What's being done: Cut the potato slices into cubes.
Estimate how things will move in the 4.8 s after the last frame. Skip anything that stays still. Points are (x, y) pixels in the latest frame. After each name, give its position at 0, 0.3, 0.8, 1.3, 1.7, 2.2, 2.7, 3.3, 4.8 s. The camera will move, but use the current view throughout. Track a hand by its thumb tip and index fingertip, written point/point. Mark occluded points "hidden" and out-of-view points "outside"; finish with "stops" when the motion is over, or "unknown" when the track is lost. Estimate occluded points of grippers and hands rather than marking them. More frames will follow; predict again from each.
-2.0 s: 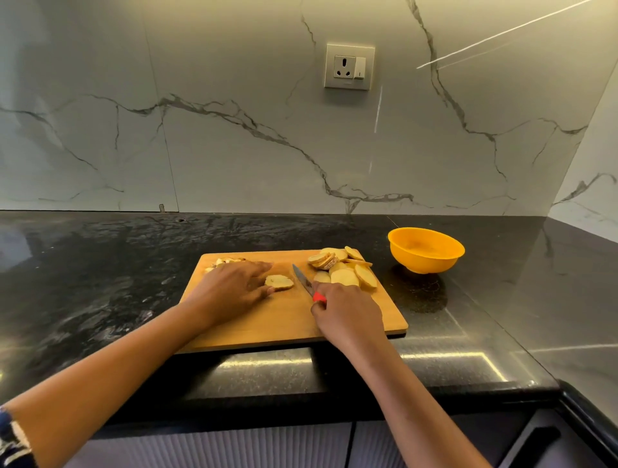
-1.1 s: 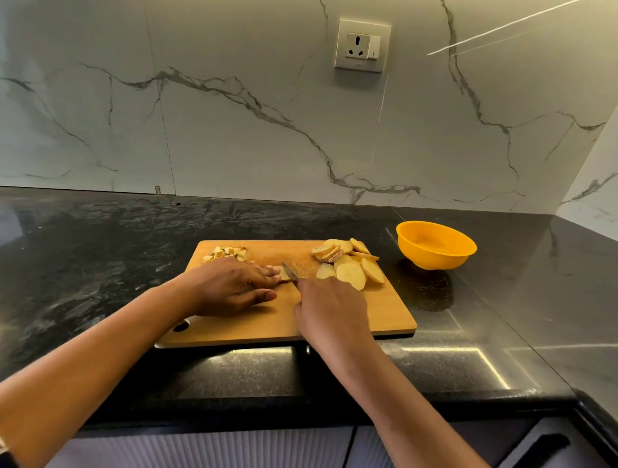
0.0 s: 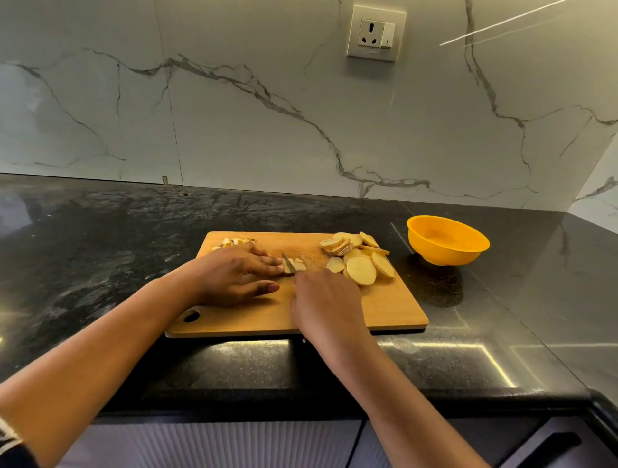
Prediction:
small knife with red handle: (293, 269) (298, 285) (297, 279) (290, 280) (333, 240) stops
oval potato slice: (292, 264) (291, 266) (290, 266) (291, 265) (292, 267) (289, 262) (268, 255) hidden hidden
left hand: (277, 284)/(288, 268) (278, 288)/(289, 269) (270, 285)/(284, 265) (269, 282)/(284, 265) (278, 273)/(281, 255) (304, 268)/(306, 263) (245, 231)/(262, 224) (264, 249)/(265, 247) (245, 230)/(254, 221)
right hand: (292, 286)/(293, 280) (305, 302)/(298, 282) (292, 282)/(291, 263) (291, 298)/(288, 286) (332, 243)/(333, 220) (334, 242)/(341, 214) (332, 242)/(337, 215) (333, 245)/(339, 219) (333, 246)/(339, 220)

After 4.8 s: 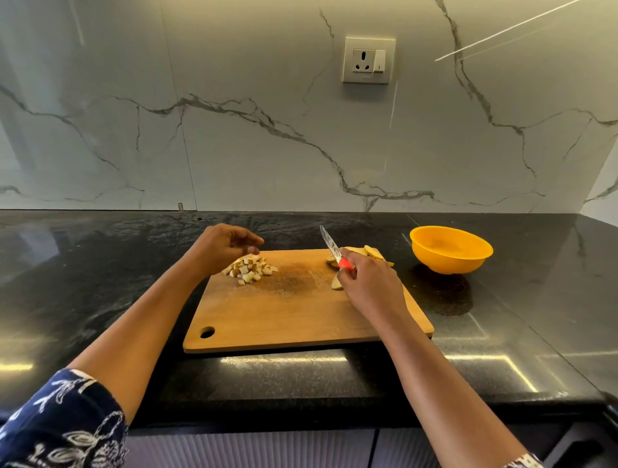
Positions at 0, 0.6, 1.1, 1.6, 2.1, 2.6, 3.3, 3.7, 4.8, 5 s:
small knife with red handle: (339, 258) (366, 246) (359, 246) (336, 265) (321, 294) (306, 285) (315, 302) (305, 293) (310, 299) (299, 295)
thick round potato slice: hidden (327, 254) (307, 263) (296, 286) stops
left hand: (254, 250)/(262, 241) (334, 266)/(337, 243) (305, 269)/(318, 253) (297, 297)/(302, 264) (289, 297)/(298, 276) (290, 294)/(301, 279) (288, 292)/(291, 281) (289, 290)/(292, 282) (284, 291)/(289, 283) (279, 295)/(289, 288)
right hand: (337, 261)/(342, 236) (366, 248)/(371, 224) (358, 248)/(364, 224) (335, 270)/(340, 242) (317, 297)/(316, 274) (306, 299)/(307, 296) (315, 309)/(310, 295) (302, 296)/(300, 274) (308, 303)/(303, 282) (296, 297)/(294, 282)

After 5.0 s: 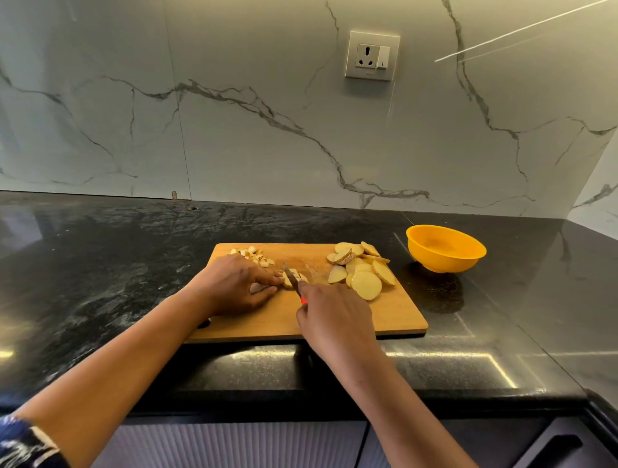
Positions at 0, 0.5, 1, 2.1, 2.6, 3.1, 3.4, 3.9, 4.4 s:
small knife with red handle: (297, 289) (288, 280) (301, 297) (324, 262) (332, 262) (338, 261) (335, 262) (328, 282) (317, 287)
left hand: (276, 287)/(286, 281) (282, 286)/(290, 280) (282, 287)/(289, 278) (307, 287)/(307, 257) (315, 286)/(316, 263) (283, 287)/(315, 269) (290, 283)/(306, 273) (296, 278)/(287, 253) (290, 281)/(294, 263)
right hand: (294, 290)/(292, 275) (290, 295)/(289, 296) (308, 317)/(301, 302) (322, 265)/(326, 239) (331, 266)/(336, 239) (337, 265)/(343, 239) (334, 265)/(340, 239) (325, 285)/(327, 270) (315, 289)/(315, 274)

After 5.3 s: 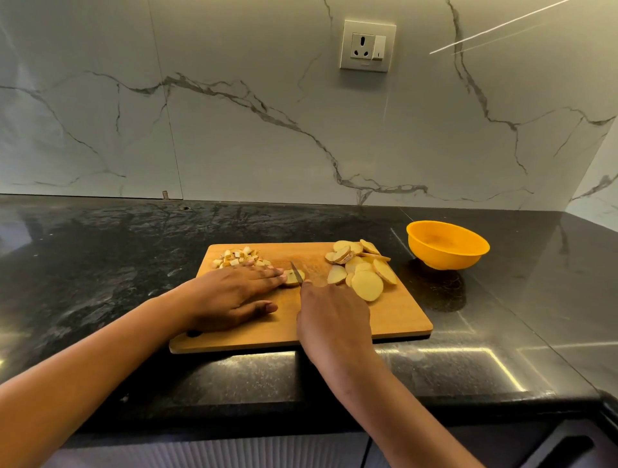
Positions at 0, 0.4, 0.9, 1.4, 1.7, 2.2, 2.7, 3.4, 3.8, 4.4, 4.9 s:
small knife with red handle: (300, 279) (306, 282) (300, 278) (313, 293) (298, 287) (303, 306) (289, 287) (337, 254) (338, 246) (328, 249) (329, 251)
thick round potato slice: (293, 277) (292, 277) (292, 275) (290, 278) (291, 277) (290, 277) (290, 277) (289, 278) (286, 270) (265, 275) hidden
left hand: (275, 303)/(290, 269) (274, 302)/(294, 272) (274, 305)/(296, 273) (272, 300)/(290, 271) (272, 300)/(290, 271) (269, 299)/(288, 271) (268, 298)/(286, 271) (277, 283)/(282, 257) (300, 274)/(304, 268) (272, 271)/(282, 248) (262, 247)/(261, 246)
right hand: (300, 293)/(299, 279) (306, 294)/(304, 262) (299, 298)/(300, 288) (308, 296)/(304, 273) (297, 291)/(296, 277) (305, 319)/(297, 292) (289, 298)/(289, 288) (336, 256)/(336, 226) (337, 249)/(342, 221) (327, 254)/(332, 225) (329, 255)/(334, 225)

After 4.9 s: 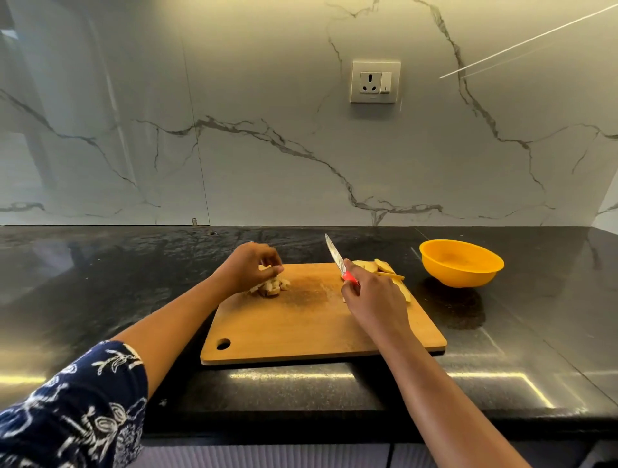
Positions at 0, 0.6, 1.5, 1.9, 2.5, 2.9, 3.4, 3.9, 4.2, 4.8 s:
small knife with red handle: (344, 270) (340, 272) (403, 255) (392, 257) (394, 256) (370, 265) (333, 303) (324, 311) (311, 303) (320, 307)
thin round potato slice: hidden hidden (353, 276) (361, 273) (351, 259) (310, 290) (305, 301) stops
left hand: (282, 268)/(281, 267) (289, 299)/(293, 270) (341, 282)/(341, 263) (360, 280)/(363, 268) (341, 257)/(346, 250) (303, 280)/(309, 279) (298, 307)/(305, 298) (297, 318)/(306, 306) stops
right hand: (343, 274)/(348, 246) (339, 276)/(344, 248) (403, 262)/(408, 242) (393, 263)/(398, 240) (394, 264)/(398, 242) (371, 269)/(374, 245) (330, 304)/(327, 278) (319, 312)/(315, 291) (311, 317)/(310, 310) (315, 309)/(309, 278)

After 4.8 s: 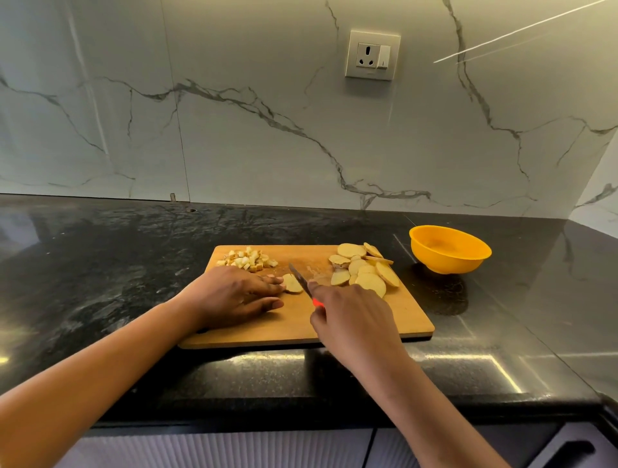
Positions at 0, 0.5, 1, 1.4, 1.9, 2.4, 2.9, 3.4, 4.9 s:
small knife with red handle: (308, 290) (297, 293) (339, 301) (342, 292) (339, 300) (321, 296) (320, 295) (322, 296) (305, 298)
left hand: (282, 299)/(289, 287) (280, 301)/(291, 285) (282, 290)/(288, 267) (281, 287)/(304, 278) (291, 290)/(294, 278) (294, 288)/(286, 265) (286, 284)/(284, 275) (284, 291)/(291, 283) (282, 299)/(291, 283)
right hand: (303, 292)/(297, 259) (291, 297)/(290, 282) (332, 299)/(321, 270) (337, 291)/(331, 261) (334, 299)/(328, 279) (317, 302)/(315, 285) (318, 299)/(314, 284) (318, 300)/(311, 277) (304, 311)/(299, 296)

